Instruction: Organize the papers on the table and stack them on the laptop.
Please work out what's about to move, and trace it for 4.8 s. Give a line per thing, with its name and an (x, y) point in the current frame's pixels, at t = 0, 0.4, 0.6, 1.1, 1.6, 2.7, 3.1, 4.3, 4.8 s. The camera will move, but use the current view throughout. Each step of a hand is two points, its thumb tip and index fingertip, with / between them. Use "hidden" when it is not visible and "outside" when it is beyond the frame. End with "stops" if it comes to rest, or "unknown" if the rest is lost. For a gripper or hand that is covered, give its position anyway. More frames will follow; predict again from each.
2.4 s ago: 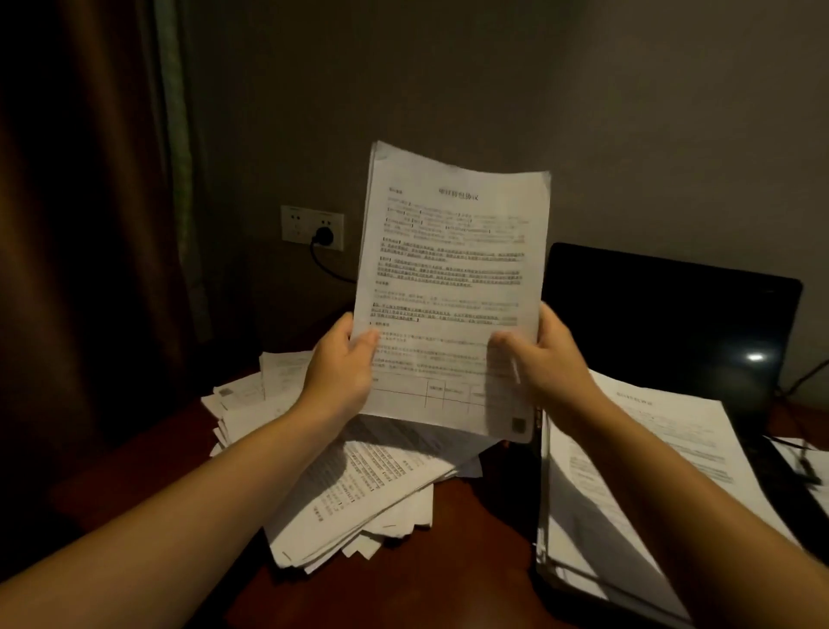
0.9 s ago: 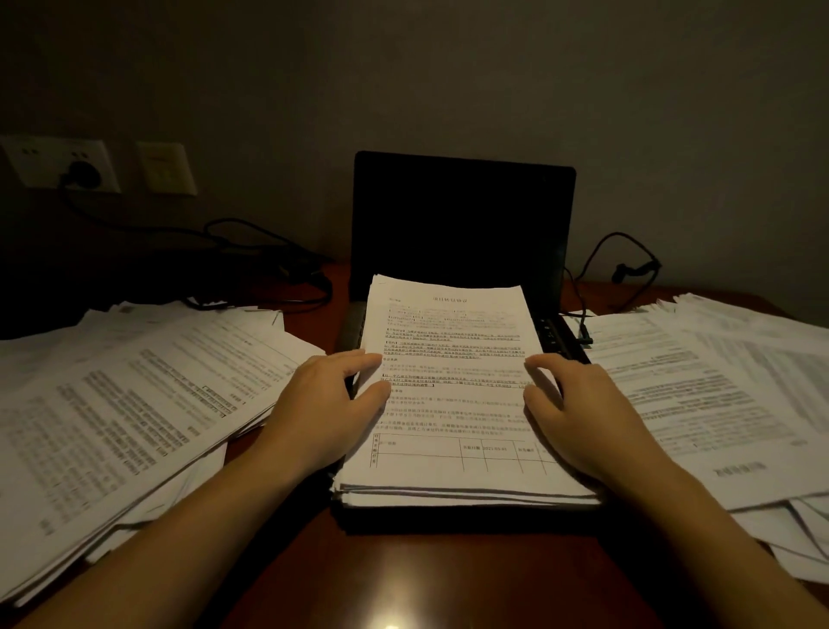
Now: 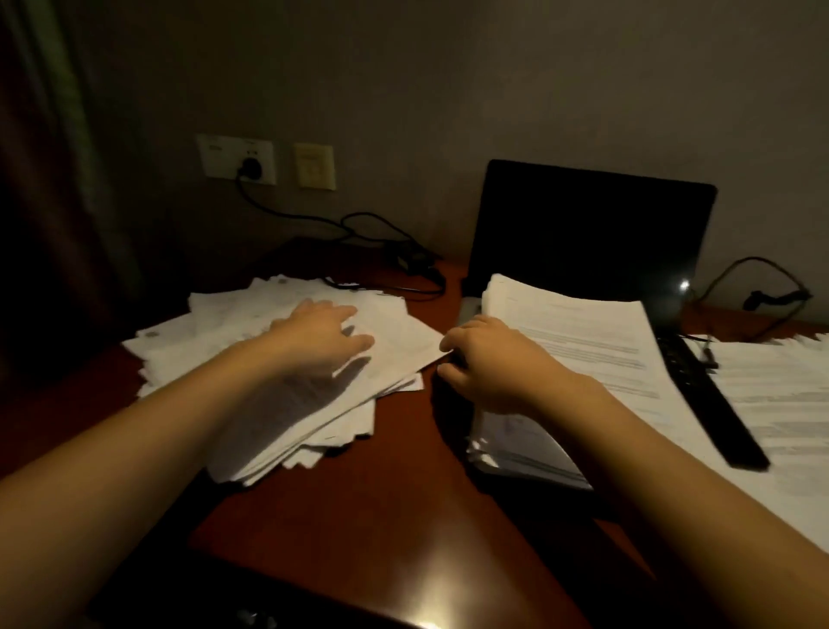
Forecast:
printed contract papers: (311, 383) (301, 391) (307, 392) (303, 391) (300, 346) (320, 203) (370, 237) (581, 376) (570, 375)
left hand: (372, 334)/(353, 300) (309, 362)/(303, 330) (298, 347)/(277, 322) (301, 343)/(289, 316) (285, 280)/(286, 278) (254, 245)/(261, 241) (294, 254)/(306, 245) (499, 363)/(515, 361) (498, 370)/(510, 357)
right hand: (435, 360)/(443, 349) (359, 370)/(376, 341) (362, 361)/(391, 321) (367, 343)/(378, 324) (383, 281)/(402, 222) (392, 244)/(392, 220) (441, 248)/(439, 236) (644, 382)/(657, 355) (618, 380)/(630, 358)

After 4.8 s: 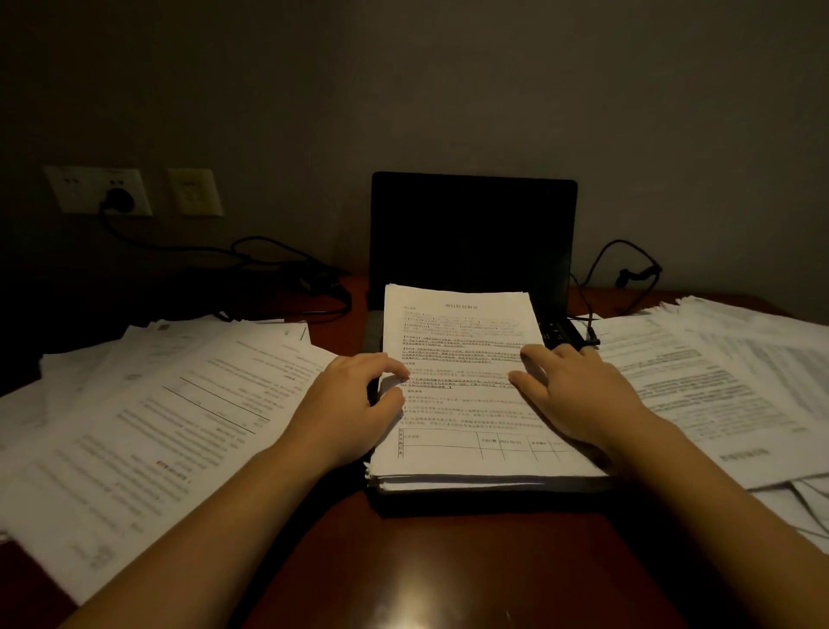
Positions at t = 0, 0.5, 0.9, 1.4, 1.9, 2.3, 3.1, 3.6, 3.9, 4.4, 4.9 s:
printed contract papers: (464, 376) (461, 356) stops
text papers with two ruled lines: (181, 434) (181, 434) (157, 443) (166, 446) (186, 459) (187, 468) (159, 337) (178, 276) (182, 287) (233, 378) (242, 342)
left hand: (398, 383)/(409, 367) (299, 390)/(296, 359) (143, 407)/(118, 383) (180, 397)/(143, 369) (185, 397)/(164, 354) (186, 394)/(150, 367) (128, 309)/(85, 249) (161, 287)/(163, 282) (161, 295)/(164, 276) (196, 361)/(190, 358) (167, 334)/(138, 325)
right hand: (512, 372)/(523, 349) (373, 367)/(388, 349) (278, 384)/(289, 369) (262, 388)/(291, 349) (269, 368)/(293, 353) (266, 375)/(302, 355) (274, 267)/(274, 266) (288, 287)/(286, 278) (333, 235)/(317, 266) (279, 353)/(313, 362) (322, 322)/(322, 314)

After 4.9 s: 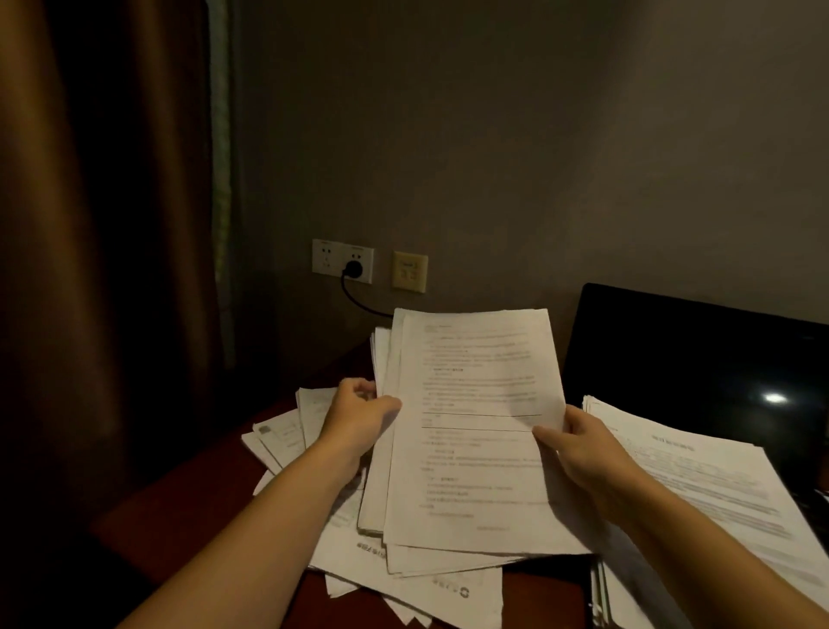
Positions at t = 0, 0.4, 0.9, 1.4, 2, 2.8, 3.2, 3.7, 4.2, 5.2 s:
text papers with two ruled lines: (477, 428) (480, 381) (482, 348) (472, 344) (589, 384) (729, 536) (721, 540) (693, 515) stops
papers with round stamp and yellow tag: (414, 581) (414, 581) (414, 581) (414, 581) (414, 581) (414, 581) (414, 581) (414, 581) (422, 496) (431, 425)
left hand: (399, 397)/(377, 383) (413, 353)/(414, 349) (431, 296)/(416, 284) (407, 349)/(407, 352) (487, 360)/(502, 359) (608, 477)/(611, 457) (620, 503)/(613, 474) (596, 483)/(572, 444) (388, 450)/(361, 420) (355, 353)/(373, 364)
right hand: (532, 422)/(531, 413) (540, 385)/(539, 376) (528, 346)/(561, 306) (510, 374)/(519, 342) (648, 390)/(636, 372) (807, 541)/(796, 490) (779, 555)/(779, 532) (637, 515)/(640, 475) (475, 477)/(493, 452) (514, 375)/(509, 382)

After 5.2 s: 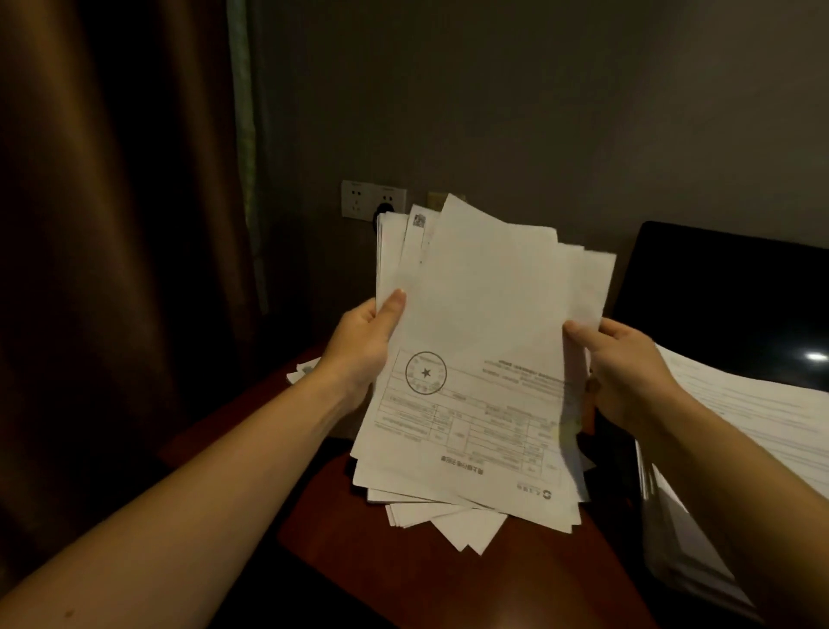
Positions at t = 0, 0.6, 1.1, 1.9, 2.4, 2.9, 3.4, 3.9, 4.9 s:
papers with round stamp and yellow tag: (486, 363) (515, 363) (472, 350) (480, 349) (483, 367) (519, 189) (499, 281) (662, 327) (825, 487)
left hand: (399, 292)/(416, 304) (391, 298)/(408, 308) (364, 329)/(379, 329) (379, 310)/(389, 311) (408, 358)/(405, 326) (415, 207)/(411, 189) (438, 302)/(416, 296) (542, 327)/(552, 326) (673, 435)/(659, 398)
right hand: (565, 318)/(559, 326) (605, 341)/(601, 337) (517, 390)/(521, 387) (533, 302)/(546, 297) (523, 369)/(531, 368) (547, 251)/(561, 229) (526, 304)/(540, 276) (696, 346)/(694, 319) outside

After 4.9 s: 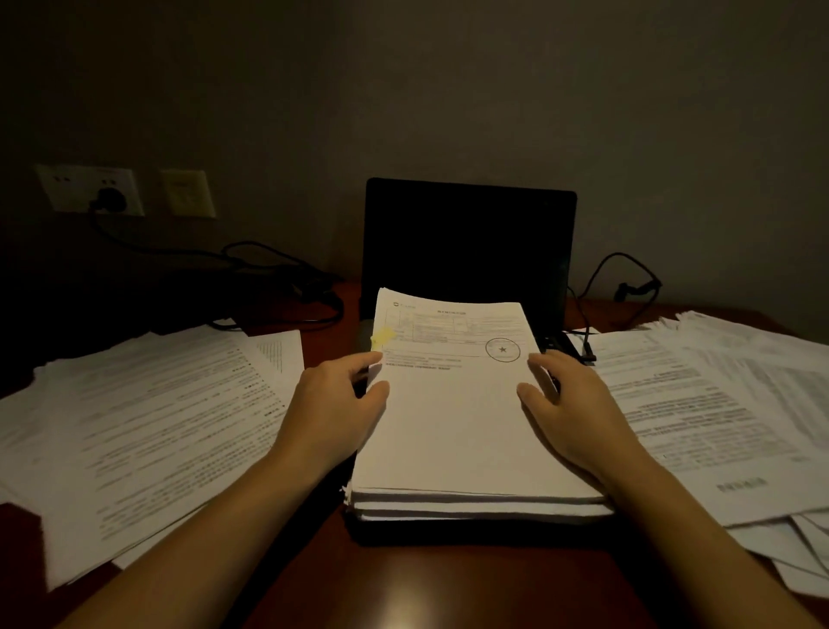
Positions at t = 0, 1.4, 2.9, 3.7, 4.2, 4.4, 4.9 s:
papers with round stamp and yellow tag: (460, 389) (411, 384) (411, 384) (411, 384) (411, 384) (411, 384) hidden
densely printed text papers: (168, 434) (165, 474) (167, 242) (162, 277) (203, 278) (274, 283) (460, 361)
left hand: (387, 376)/(380, 344) (171, 409)/(174, 395) (89, 228)/(82, 222) (38, 250)/(53, 246) (93, 309)/(119, 304) (163, 281)/(189, 279) (383, 350)/(373, 314)
right hand: (519, 383)/(527, 352) (239, 417)/(268, 388) (247, 226)/(260, 220) (221, 217)/(250, 195) (268, 304)/(265, 291) (326, 281)/(329, 257) (513, 352)/(517, 336)

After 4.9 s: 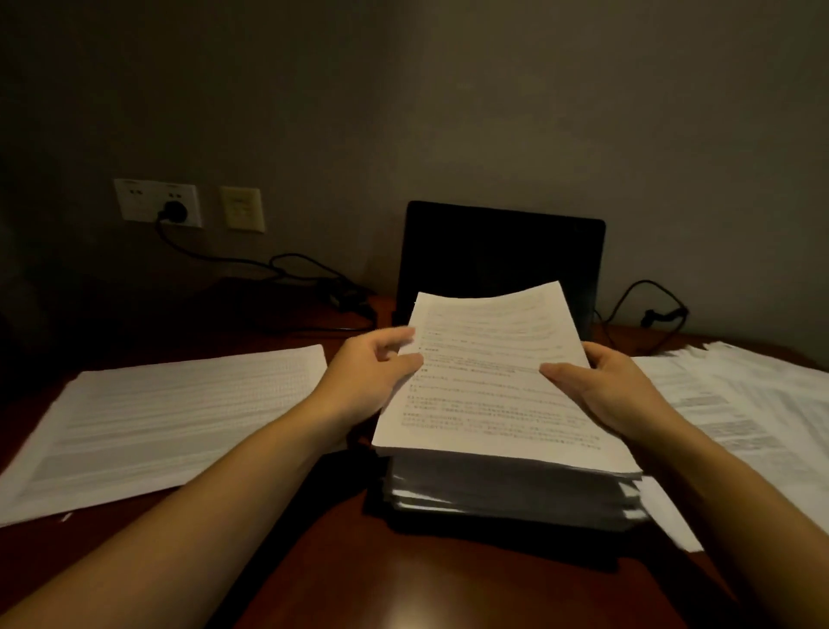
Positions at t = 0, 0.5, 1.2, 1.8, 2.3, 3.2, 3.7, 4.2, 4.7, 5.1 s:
densely printed text papers: (492, 370) (493, 405) stops
papers with gray spreadsheet table: (168, 421) (168, 421) (168, 421) (183, 445) (186, 415) (253, 344) (216, 358) (202, 373) (177, 207) (164, 216)
left hand: (421, 355)/(411, 322) (429, 390)/(431, 373) (353, 383)/(359, 376) (207, 403)/(200, 375) (191, 352)/(171, 279) (178, 392)/(164, 366) (165, 367)/(160, 331) (173, 368)/(172, 370) (151, 286)/(149, 255) (186, 237)/(162, 213)
right hand: (542, 364)/(546, 350) (551, 396)/(559, 370) (415, 388)/(418, 358) (294, 412)/(324, 378) (287, 357)/(292, 360) (339, 329)/(347, 340) (301, 356)/(311, 342) (294, 378)/(305, 346) (293, 272)/(310, 245) (286, 239)/(321, 201)

